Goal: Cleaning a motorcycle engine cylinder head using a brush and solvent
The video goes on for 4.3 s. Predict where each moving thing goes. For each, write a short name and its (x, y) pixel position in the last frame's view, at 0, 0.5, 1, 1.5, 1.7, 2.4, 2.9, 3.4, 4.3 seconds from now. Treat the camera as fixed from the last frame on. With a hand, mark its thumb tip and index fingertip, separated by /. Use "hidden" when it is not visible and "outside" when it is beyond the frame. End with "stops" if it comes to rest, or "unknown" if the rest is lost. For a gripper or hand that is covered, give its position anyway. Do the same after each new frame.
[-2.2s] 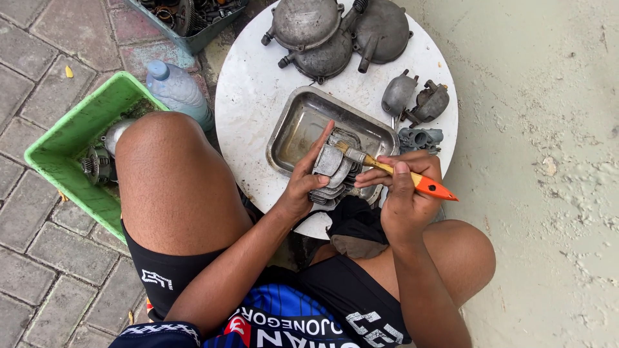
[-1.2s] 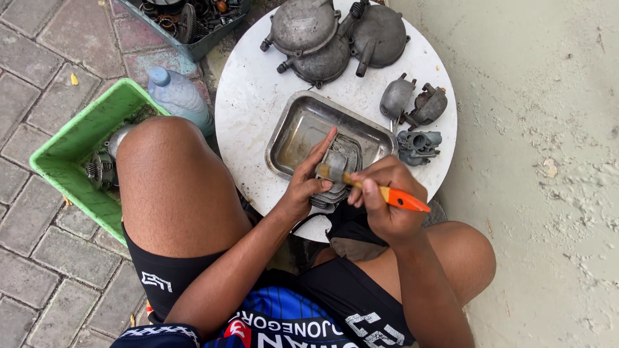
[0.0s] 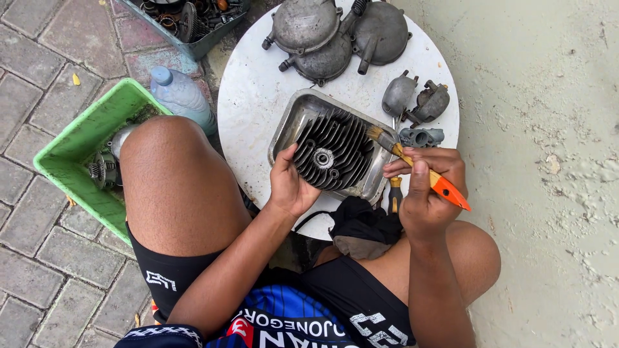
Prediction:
finned metal cylinder head: (332, 152) (328, 142) (327, 133) (329, 138) (327, 137) (328, 140) (330, 143) stops
orange-handled paintbrush: (418, 166) (412, 170) (407, 180) (407, 195) (408, 191) (391, 198) (404, 178) (407, 163) (423, 183)
left hand: (297, 145)/(317, 133) (306, 144)/(311, 136) (314, 143)/(316, 142) (316, 144)/(318, 143) (315, 144)/(317, 145) (321, 147)/(311, 138) (325, 149)/(314, 139) (325, 150)/(317, 143) (316, 152)/(318, 149)
right hand: (425, 163)/(418, 164) (414, 164)/(407, 163) (415, 183)/(398, 172) (412, 188)/(391, 188) (417, 190)/(397, 187) (399, 185)/(380, 193) (414, 164)/(394, 168) (420, 148)/(399, 157) (441, 173)/(414, 174)

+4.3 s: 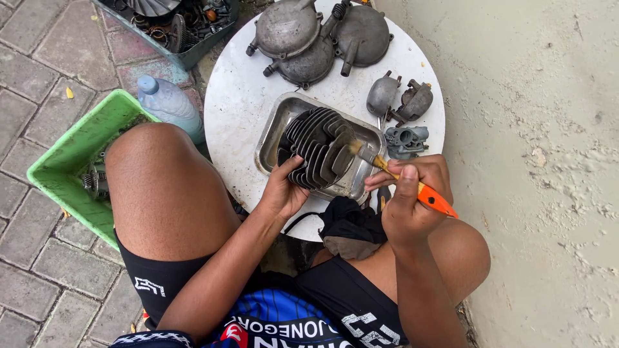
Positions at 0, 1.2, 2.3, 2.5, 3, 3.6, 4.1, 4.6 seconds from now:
finned metal cylinder head: (316, 149) (309, 143) (314, 149) (315, 151) (317, 156) (322, 161) (328, 168) (324, 161)
orange-handled paintbrush: (402, 180) (337, 220) (374, 207) (398, 191) (380, 198) (387, 193) (400, 176) (337, 213)
left hand: (302, 155)/(304, 151) (298, 146)/(306, 147) (302, 163)/(283, 142) (302, 166)/(282, 143) (308, 170)/(287, 141) (319, 176)/(300, 148) (326, 185)/(310, 153) (319, 180)/(305, 151)
right hand: (418, 168)/(394, 171) (327, 221)/(324, 216) (381, 195)/(365, 204) (418, 178)/(391, 186) (369, 187)/(360, 193) (380, 194)/(380, 188) (398, 166)/(391, 171) (323, 211)/(322, 206)

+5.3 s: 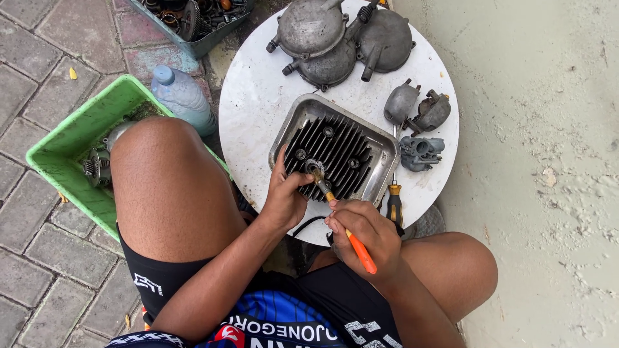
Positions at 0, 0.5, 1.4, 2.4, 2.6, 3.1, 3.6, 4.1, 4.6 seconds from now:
finned metal cylinder head: (327, 159) (328, 161) (327, 166) (330, 172) (330, 168) (330, 174) (332, 174) (322, 164) (321, 164)
orange-handled paintbrush: (343, 220) (344, 222) (370, 243) (390, 232) (370, 245) (384, 235) (395, 230) (423, 235) (382, 226)
left hand: (309, 177)/(300, 151) (307, 164)/(298, 148) (309, 167)/(306, 144) (323, 174)/(313, 152) (321, 173)/(311, 152) (322, 183)/(317, 154) (325, 175)/(317, 154) (302, 159)/(304, 153) (304, 158)/(302, 151)
right hand: (333, 219)/(331, 217) (334, 220)/(332, 217) (368, 238)/(363, 233) (381, 218)/(378, 226) (361, 242)/(362, 244) (385, 227)/(384, 237) (394, 217)/(389, 225) (415, 224)/(408, 229) (374, 213)/(372, 225)

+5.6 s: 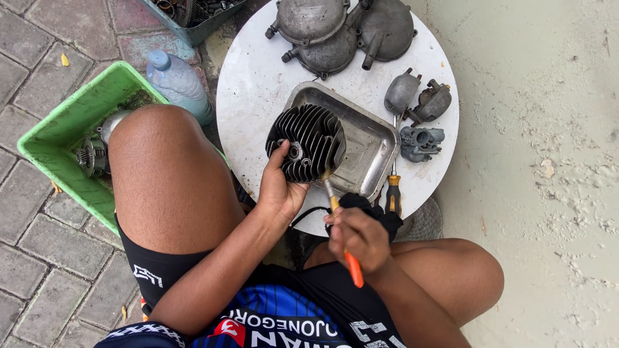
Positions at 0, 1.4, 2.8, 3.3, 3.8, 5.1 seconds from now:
finned metal cylinder head: (306, 144) (311, 146) (326, 152) (319, 145) (314, 137) (313, 150)
orange-handled paintbrush: (341, 228) (346, 228) (389, 225) (373, 228) (393, 212) (398, 223)
left hand: (288, 142)/(294, 140) (293, 144)/(302, 145) (308, 144)/(319, 149) (300, 141)/(312, 142) (308, 167)/(307, 142) (265, 138)/(314, 127)
right hand: (333, 227)/(333, 227) (337, 228)/(336, 225) (393, 225)/(382, 220) (370, 227)/(364, 228) (404, 207)/(390, 207) (409, 218)/(396, 214)

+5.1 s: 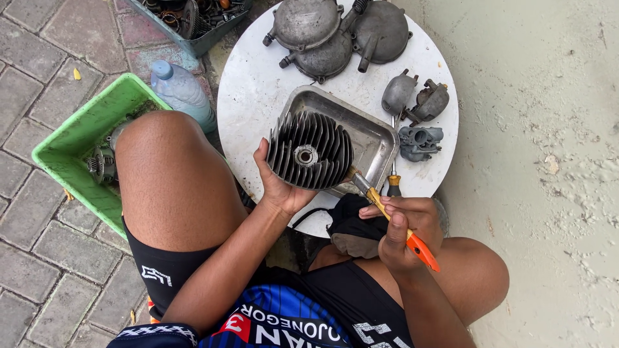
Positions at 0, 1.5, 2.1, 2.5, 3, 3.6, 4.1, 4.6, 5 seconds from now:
finned metal cylinder head: (309, 151) (308, 151) (315, 156) (319, 161) (328, 162) (329, 166) (333, 171) (336, 174) (337, 177)
orange-handled paintbrush: (393, 219) (360, 223) (362, 209) (367, 204) (386, 208) (388, 222) (395, 205) (404, 202) (401, 203)
left hand: (261, 140)/(310, 128) (288, 140)/(305, 137) (307, 149)/(289, 127) (312, 153)/(292, 125) (334, 194)/(298, 121) (347, 204)/(306, 123) (351, 211)/(317, 130) (350, 216)/(329, 140) (350, 219)/(337, 147)
right hand: (403, 214)/(391, 211) (355, 213)/(349, 218) (359, 212)/(352, 202) (370, 205)/(357, 202) (397, 209)/(380, 205) (388, 213)/(375, 218) (403, 197)/(386, 203) (414, 191)/(395, 199) (407, 195)/(390, 202)

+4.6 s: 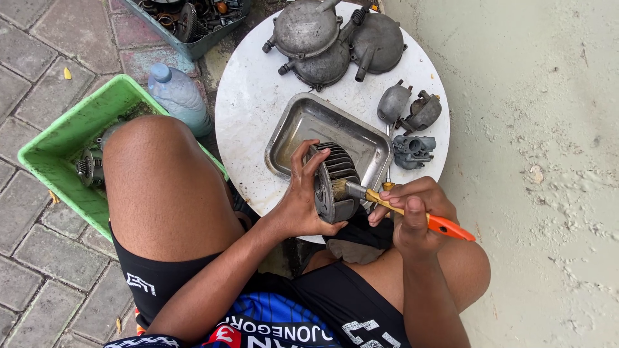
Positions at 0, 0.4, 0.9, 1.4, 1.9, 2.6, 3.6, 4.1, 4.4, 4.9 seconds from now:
finned metal cylinder head: (335, 182) (336, 185) (337, 184) (337, 186) (340, 188) (336, 186) (329, 180) (323, 170) (339, 177) (335, 165)
orange-handled paintbrush: (402, 211) (400, 212) (397, 223) (399, 210) (402, 226) (405, 210) (403, 178) (423, 214) (379, 223) (358, 206)
left hand: (348, 224)/(329, 148) (347, 226)/(337, 156) (346, 225)/(341, 156) (349, 226)/(340, 158) (345, 226)/(338, 151) (344, 224)/(324, 140) (322, 174)/(321, 163) (302, 156)/(314, 154) (289, 157)/(310, 150) (290, 155)/(320, 149)
right hand: (413, 200)/(394, 208) (406, 204)/(389, 210) (396, 211)/(384, 222) (410, 204)/(393, 208) (402, 218)/(388, 225) (417, 204)/(399, 206) (432, 183)/(406, 176) (463, 225)/(433, 211) (373, 222)/(367, 212) (348, 206)/(342, 201)

